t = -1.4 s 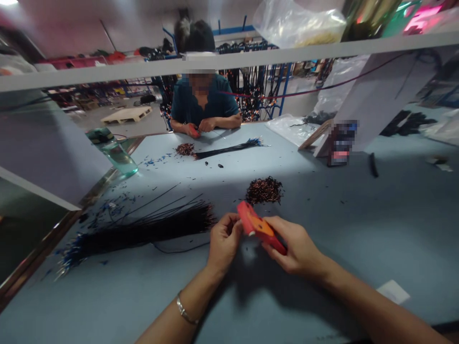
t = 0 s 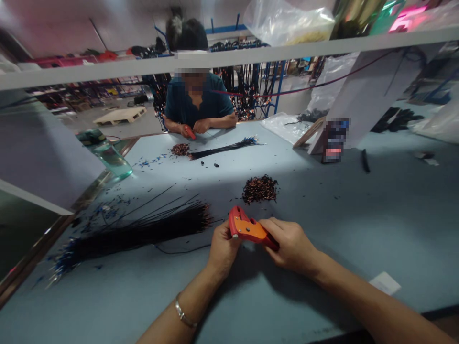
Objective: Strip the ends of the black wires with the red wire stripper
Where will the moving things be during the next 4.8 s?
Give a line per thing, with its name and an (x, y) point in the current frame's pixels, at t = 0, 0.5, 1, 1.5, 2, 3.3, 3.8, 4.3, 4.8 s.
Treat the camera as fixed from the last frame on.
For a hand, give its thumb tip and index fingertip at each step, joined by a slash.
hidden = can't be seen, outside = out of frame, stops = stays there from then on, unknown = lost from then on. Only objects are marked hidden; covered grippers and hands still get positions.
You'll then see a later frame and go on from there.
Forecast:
red and orange wire stripper: (254, 231) (254, 230) (264, 216) (273, 206) (292, 194) (261, 223) stops
single black wire: (196, 247) (197, 249) (194, 249) (185, 247) (185, 246) (189, 248) stops
left hand: (254, 230)/(251, 229) (254, 228)/(249, 234) (244, 220)/(243, 226) (233, 214)/(234, 219) (232, 216)/(235, 215) (235, 217)/(239, 221) (234, 218)/(238, 221) (234, 218)/(238, 222) (234, 217)/(239, 219)
right hand: (267, 239)/(257, 229) (268, 240)/(259, 233) (266, 231)/(262, 226) (284, 221)/(263, 214) (294, 220)/(274, 198) (272, 247)/(258, 239) (265, 245)/(261, 244) (263, 246)/(265, 246) (259, 246)/(270, 251)

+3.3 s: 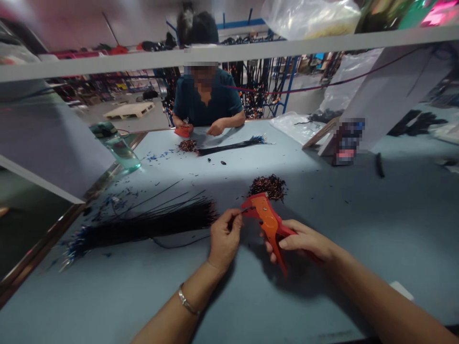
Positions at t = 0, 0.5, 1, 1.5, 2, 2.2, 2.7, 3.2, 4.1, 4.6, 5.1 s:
red and orange wire stripper: (269, 222) (271, 223) (271, 224) (270, 225) (279, 208) (276, 208) (271, 220) (258, 235) (261, 231) (260, 229) (269, 217)
single black wire: (195, 242) (195, 242) (195, 241) (195, 241) (194, 242) (195, 241) (203, 241) (205, 242) (208, 242) (207, 242) (202, 241)
left hand: (242, 214)/(245, 218) (241, 215)/(245, 219) (241, 215)/(244, 220) (241, 215)/(246, 216) (238, 212)/(240, 216) (238, 212)/(240, 216) (248, 218)/(250, 223) (255, 230)/(254, 229) (264, 230)/(259, 233) (262, 226)/(253, 239) (250, 218)/(252, 222)
right hand: (279, 246)/(264, 237) (272, 244)/(267, 243) (271, 245)/(272, 245) (266, 245)/(277, 250) (276, 224)/(272, 226) (276, 223)/(267, 219) (268, 239)/(263, 228) (267, 240)/(259, 221) (273, 239)/(263, 229) (275, 241)/(265, 234) (272, 231)/(265, 219)

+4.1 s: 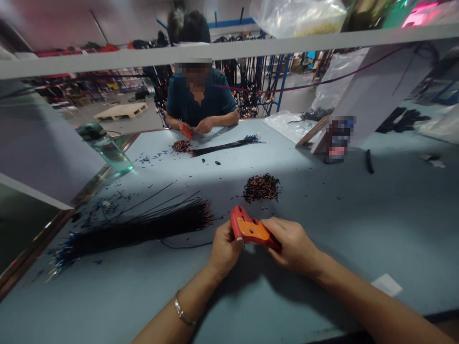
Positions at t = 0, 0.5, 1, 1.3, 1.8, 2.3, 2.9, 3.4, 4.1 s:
red and orange wire stripper: (255, 231) (254, 229) (263, 217) (270, 202) (276, 196) (276, 193) (274, 195) stops
left hand: (257, 231)/(253, 233) (255, 226)/(247, 240) (244, 219)/(246, 222) (242, 217)/(243, 219) (240, 218)/(239, 217) (240, 216)/(241, 215) stops
right hand: (267, 239)/(257, 229) (269, 240)/(260, 234) (266, 231)/(259, 219) (268, 224)/(266, 215) (272, 217)/(270, 211) (272, 215)/(267, 207) (271, 216)/(266, 207) (271, 214)/(268, 210) (270, 216)/(268, 211)

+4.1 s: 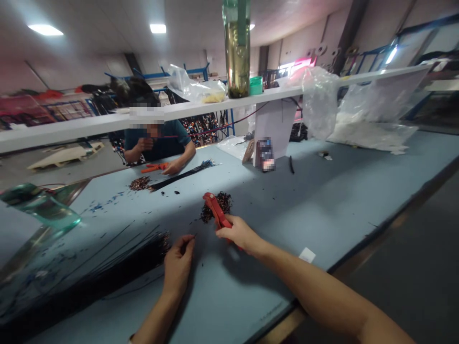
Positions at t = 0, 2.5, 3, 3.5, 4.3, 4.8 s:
red and orange wire stripper: (218, 213) hidden hidden hidden (219, 219) (218, 233)

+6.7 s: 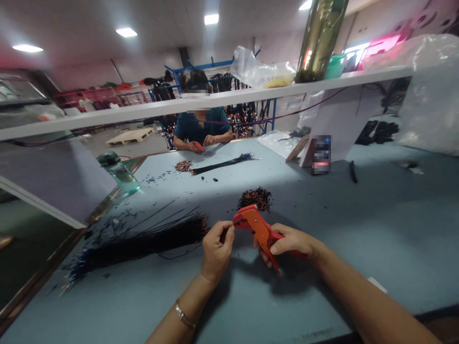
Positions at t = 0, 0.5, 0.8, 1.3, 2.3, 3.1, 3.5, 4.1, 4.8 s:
red and orange wire stripper: (261, 230) (260, 231) (260, 230) (259, 230) (255, 228) (266, 211) (256, 222) (255, 224) (256, 229)
right hand: (272, 254)/(257, 248) (268, 255)/(257, 249) (267, 255)/(258, 250) (267, 255)/(257, 250) (255, 247)/(264, 255) (265, 223)/(264, 228) (259, 241)/(255, 238) (260, 244)/(253, 242) (260, 251)/(252, 246)

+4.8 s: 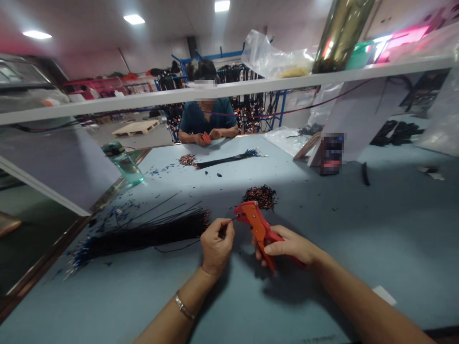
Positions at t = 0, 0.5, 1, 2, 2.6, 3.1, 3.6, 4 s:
red and orange wire stripper: (260, 227) (249, 235) (249, 235) (252, 231) (258, 225) (248, 235) stops
single black wire: (191, 245) (197, 248) (197, 248) (199, 248) (200, 249) (205, 250) stops
left hand: (232, 224)/(235, 226) (234, 223)/(235, 223) (232, 219)/(231, 219) (236, 219)/(237, 222) (242, 225)/(241, 233) (249, 232)/(245, 232) stops
right hand: (263, 251)/(255, 245) (261, 245)/(253, 228) (261, 243)/(252, 226) (260, 242)/(252, 227) (258, 244)/(255, 242) (264, 244)/(252, 224) (263, 246)/(252, 225) (266, 244)/(256, 230)

